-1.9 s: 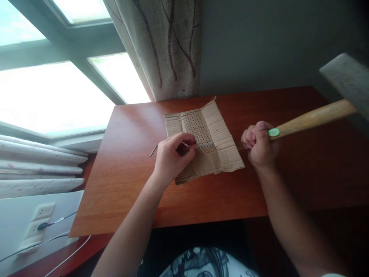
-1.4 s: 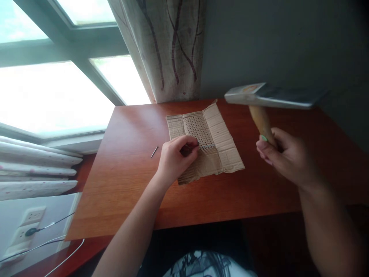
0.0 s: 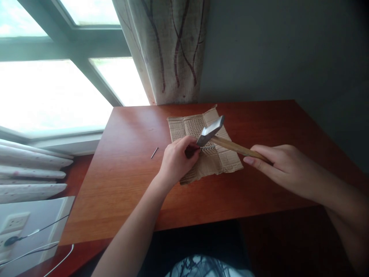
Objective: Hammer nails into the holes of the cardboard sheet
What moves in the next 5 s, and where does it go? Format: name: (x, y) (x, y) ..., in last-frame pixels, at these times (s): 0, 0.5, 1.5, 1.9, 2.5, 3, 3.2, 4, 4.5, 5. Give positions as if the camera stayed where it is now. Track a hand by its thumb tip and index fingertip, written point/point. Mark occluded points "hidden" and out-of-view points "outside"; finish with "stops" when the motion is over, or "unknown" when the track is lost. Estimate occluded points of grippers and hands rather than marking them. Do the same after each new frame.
wooden-handled hammer: (228, 145) (233, 143) (226, 149) (277, 110) (244, 138) (224, 148) (230, 146) (247, 134) (297, 114) (297, 120)
left hand: (196, 151)/(197, 148) (200, 155)/(199, 147) (199, 155)/(198, 150) (199, 155)/(199, 147) (197, 154)/(198, 146) (196, 153)/(197, 146) (197, 153)/(198, 146) (192, 148)/(194, 140) (153, 154)/(151, 150) (154, 153)/(152, 156)
right hand: (244, 159)/(259, 169) (246, 158)/(261, 168) (241, 164)/(253, 171) (257, 124)/(265, 138) (256, 151)/(262, 158) (243, 159)/(247, 166) (247, 158)/(253, 166) (254, 150)/(260, 156) (263, 121)/(262, 139) (259, 125)/(260, 141)

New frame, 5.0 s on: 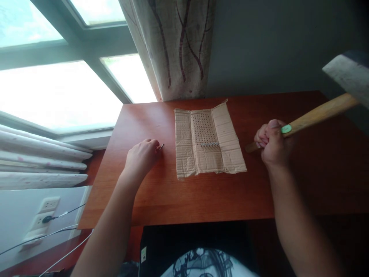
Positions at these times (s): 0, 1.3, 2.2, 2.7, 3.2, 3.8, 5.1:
wooden-handled hammer: (320, 114) (323, 123) (326, 123) (326, 123) (253, 124) (232, 137) (226, 140)
small metal nail: (161, 147) (197, 143) (197, 142) (199, 144) (192, 141) (193, 144) (195, 146)
left hand: (159, 149)/(157, 152) (194, 145)/(196, 144) (193, 145)/(196, 145) (195, 146)/(197, 147) (194, 144)/(196, 145) (195, 145)/(198, 147) (195, 147)/(198, 147)
right hand: (272, 120)/(272, 139) (270, 126)/(271, 143) (273, 125)/(272, 144) (273, 125)/(272, 143) (252, 143)/(260, 150) (252, 157)/(273, 171) (246, 157)/(262, 169)

